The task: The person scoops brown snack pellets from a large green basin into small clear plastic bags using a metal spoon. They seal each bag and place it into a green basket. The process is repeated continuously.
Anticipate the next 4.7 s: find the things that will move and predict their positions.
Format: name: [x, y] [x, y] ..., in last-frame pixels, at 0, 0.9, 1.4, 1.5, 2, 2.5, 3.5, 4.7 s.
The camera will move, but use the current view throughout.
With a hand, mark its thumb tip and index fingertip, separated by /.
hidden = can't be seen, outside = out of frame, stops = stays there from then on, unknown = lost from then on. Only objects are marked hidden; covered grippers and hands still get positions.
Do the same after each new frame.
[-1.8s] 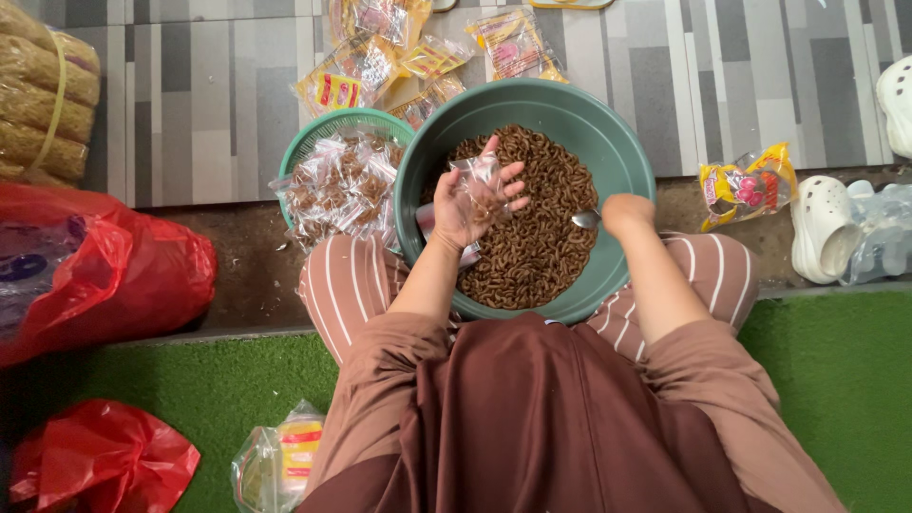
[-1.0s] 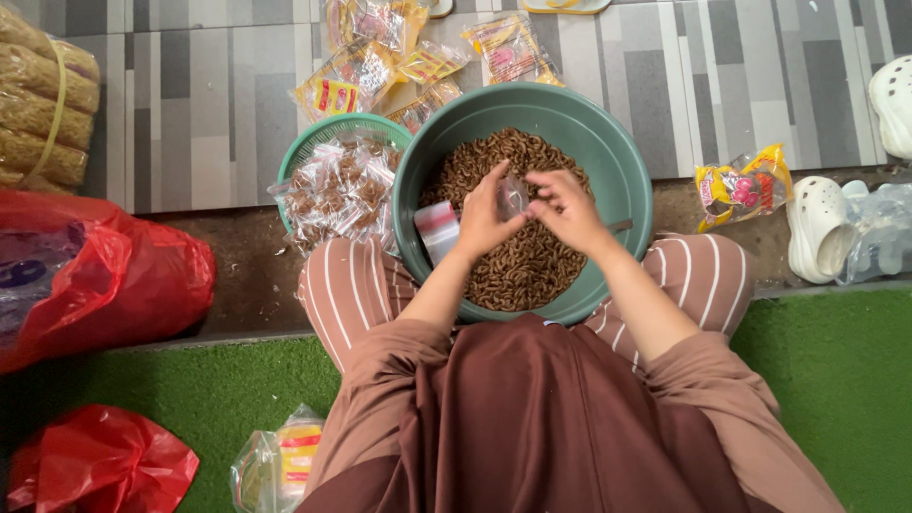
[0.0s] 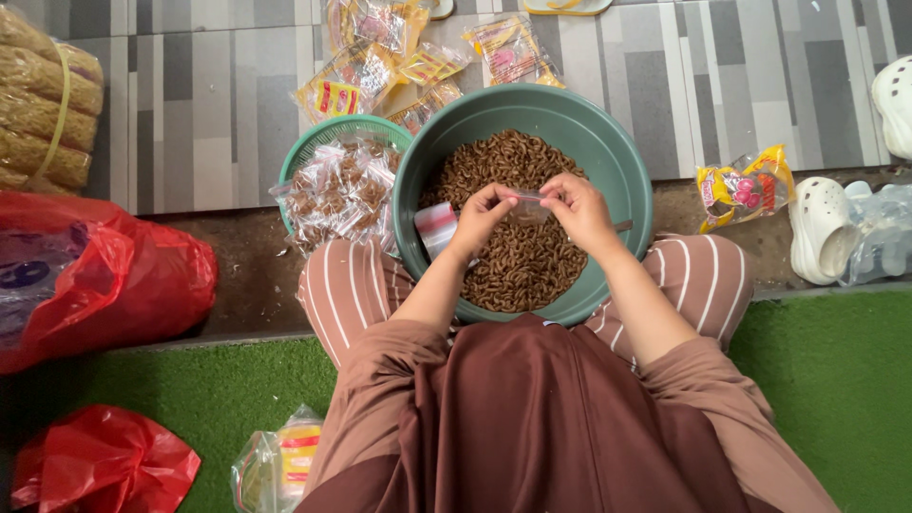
small clear plastic bag: [529, 207] [522, 215] [519, 209] [521, 208] [445, 148] hidden hidden hidden
small clear plastic bag: hidden hidden hidden hidden hidden hidden [498, 210] [519, 225]
left hand: [514, 201]/[515, 200] [520, 209]/[519, 210] [496, 189]/[517, 199] [502, 189]/[531, 206] [458, 171]/[462, 167] [446, 183]/[435, 173] [488, 213]/[487, 216] [516, 226]/[515, 227]
right hand: [543, 202]/[545, 192] [528, 213]/[534, 210] [543, 203]/[550, 203] [550, 197]/[555, 198] [549, 199]/[549, 185] [538, 215]/[537, 202] [523, 226]/[523, 209] [524, 225]/[526, 231]

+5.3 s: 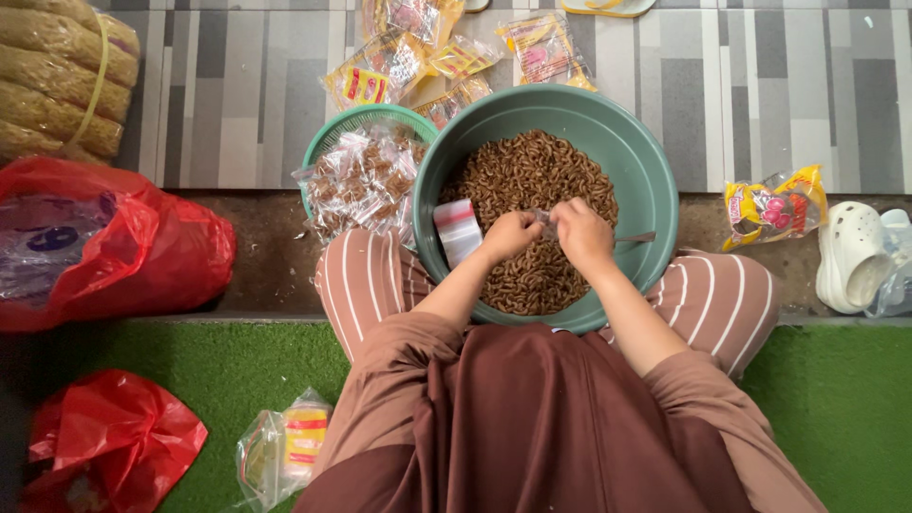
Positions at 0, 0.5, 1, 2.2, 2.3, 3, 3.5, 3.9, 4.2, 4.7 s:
metal spoon: [630, 238] [630, 238] [630, 238] [543, 270] [543, 270] [551, 272] [565, 249] [571, 234] [564, 234] [567, 225]
small clear plastic bag: [543, 221] [552, 226] [515, 212] [506, 206] [505, 206] [506, 208] [507, 209] [514, 231] [531, 239] [527, 237]
left hand: [540, 229]/[537, 231] [546, 246]/[551, 221] [526, 223]/[517, 207] [520, 215]/[511, 199] [520, 215]/[511, 199] [520, 217]/[511, 201] [519, 221]/[508, 200] [517, 241]/[518, 224] [532, 256]/[535, 224] [533, 253]/[533, 226]
right hand: [561, 221]/[557, 219] [558, 237]/[554, 220] [578, 219]/[580, 210] [549, 277]/[536, 272] [550, 273]/[536, 270] [563, 273]/[548, 273] [579, 253]/[566, 249] [584, 238]/[575, 234] [581, 237]/[567, 235] [587, 228]/[574, 226]

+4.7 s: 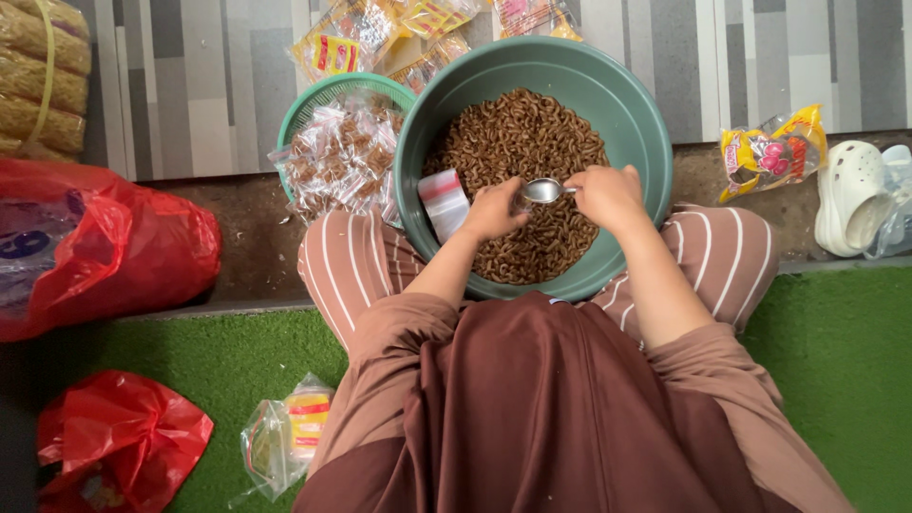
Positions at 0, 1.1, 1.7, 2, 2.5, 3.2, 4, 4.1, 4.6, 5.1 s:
metal spoon: [559, 190] [592, 211] [624, 216] stops
small clear plastic bag: [519, 204] [500, 173] [528, 173] [546, 172] [537, 160] [542, 165] [539, 175] [539, 176] [537, 188] [536, 193]
left hand: [526, 220]/[524, 191] [509, 167]/[509, 117] [532, 181]/[525, 145] [542, 200]/[547, 188] [531, 182]/[537, 179] [522, 176]/[534, 174] [532, 189]/[535, 187] [533, 189]/[535, 186] [535, 197]/[540, 192] [535, 203]/[534, 196]
right hand: [581, 190]/[568, 189] [602, 204]/[605, 197] [549, 169]/[548, 167] [562, 159]/[560, 157] [542, 186]/[543, 183] [546, 180]/[544, 180] [541, 187]/[533, 186] [543, 184]/[534, 182] [551, 179]/[540, 181] [553, 175]/[547, 182]

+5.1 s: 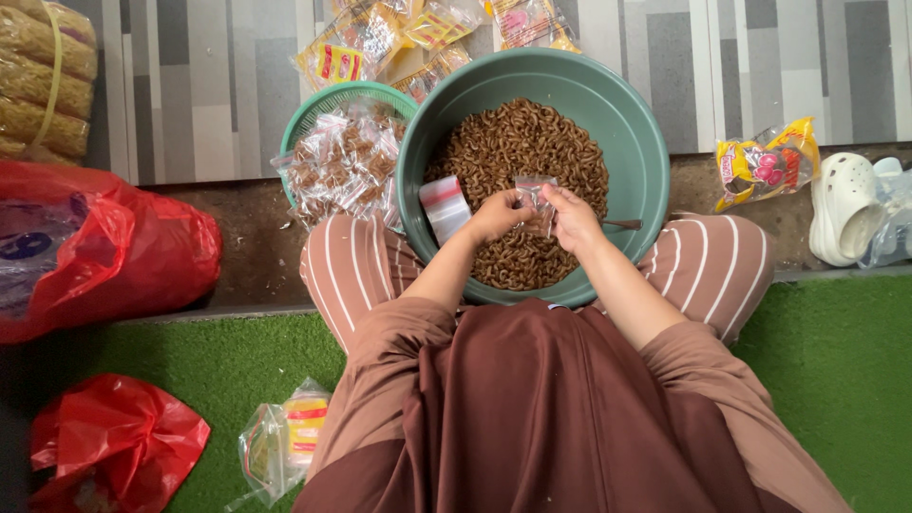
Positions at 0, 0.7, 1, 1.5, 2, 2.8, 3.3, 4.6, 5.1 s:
small clear plastic bag: [534, 204] [535, 199] [528, 200] [529, 201] [525, 206] [386, 134] hidden hidden hidden
left hand: [533, 213]/[532, 207] [526, 186]/[531, 190] [520, 185]/[519, 192] [526, 188]/[523, 191] [525, 192]/[525, 194] [395, 121]/[382, 109] [441, 182]/[440, 178] [529, 208]/[523, 205] [529, 201]/[530, 198]
right hand: [550, 186]/[545, 193] [553, 186]/[551, 187] [546, 194]/[545, 196] [538, 194]/[538, 196] [531, 197]/[536, 197] [538, 198]/[541, 195] [533, 212]/[533, 204] [525, 214]/[526, 211] [533, 205]/[533, 201]

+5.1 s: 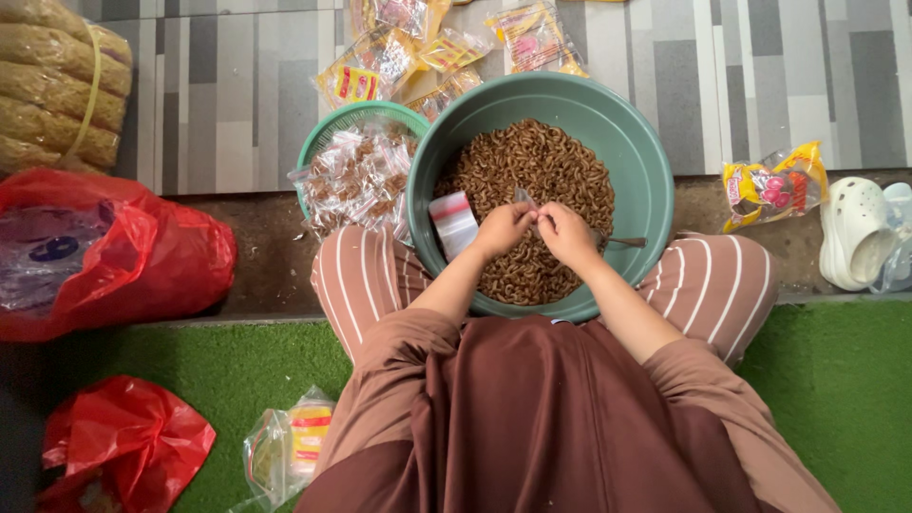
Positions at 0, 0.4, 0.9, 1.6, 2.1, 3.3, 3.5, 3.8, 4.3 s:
metal spoon: [618, 241] [618, 241] [618, 241] [618, 241] hidden [545, 247] [548, 240] [564, 225] [553, 219]
small clear plastic bag: [526, 202] [522, 207] [518, 207] [534, 229] [510, 205] [505, 196] [504, 194] [504, 199] [521, 218]
left hand: [535, 215]/[537, 212] [537, 221]/[536, 218] [538, 217]/[539, 214] [534, 245]/[538, 221] [518, 220]/[505, 206] [515, 208]/[502, 193] [514, 207]/[502, 193] [513, 210]/[500, 193] [522, 230]/[515, 205]
right hand: [540, 219]/[539, 215] [539, 221]/[538, 221] [552, 222]/[545, 219] [534, 238]/[531, 236] [600, 245]/[599, 244] [552, 250]/[540, 245] [561, 243]/[548, 238] [586, 231]/[572, 224] [572, 225]/[558, 218]

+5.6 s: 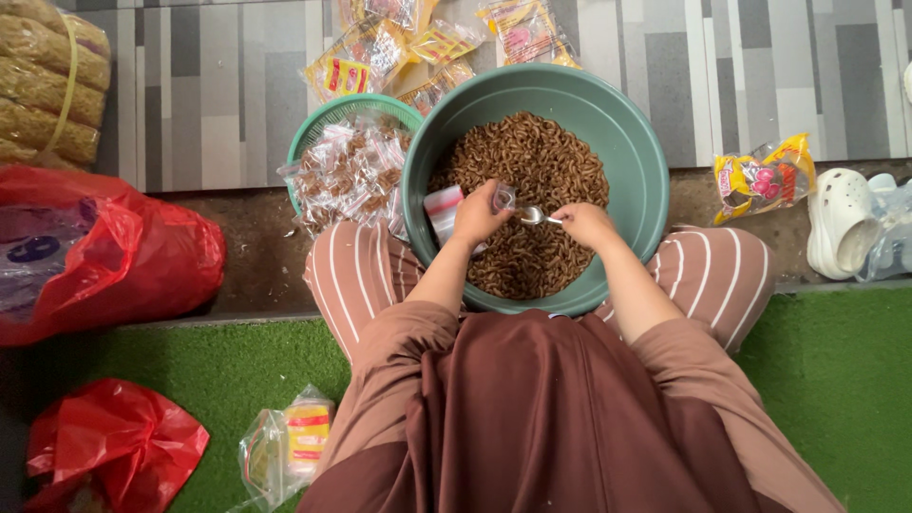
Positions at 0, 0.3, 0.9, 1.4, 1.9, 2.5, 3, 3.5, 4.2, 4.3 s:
metal spoon: [549, 218] [551, 199] [553, 197] [568, 212] [567, 187] [588, 197] hidden hidden hidden hidden
small clear plastic bag: [503, 200] [505, 202] [503, 199] [482, 175] [502, 183] [505, 198] [509, 189] [524, 214] [533, 195] [533, 195]
left hand: [511, 213]/[500, 191] [508, 216]/[499, 196] [513, 213]/[506, 187] [457, 157]/[505, 131] [520, 201]/[511, 165] [509, 177]/[520, 159] [499, 165]/[533, 161] [532, 211]/[551, 199] [525, 185]/[526, 189] [526, 186]/[527, 188]
right hand: [564, 223]/[553, 218] [571, 205]/[558, 198] [578, 209]/[566, 200] [595, 221]/[581, 212] [595, 198]/[582, 187] [610, 205]/[604, 203] [592, 225]/[597, 220] [546, 197]/[545, 195] [550, 192]/[555, 189] [549, 193]/[553, 190]

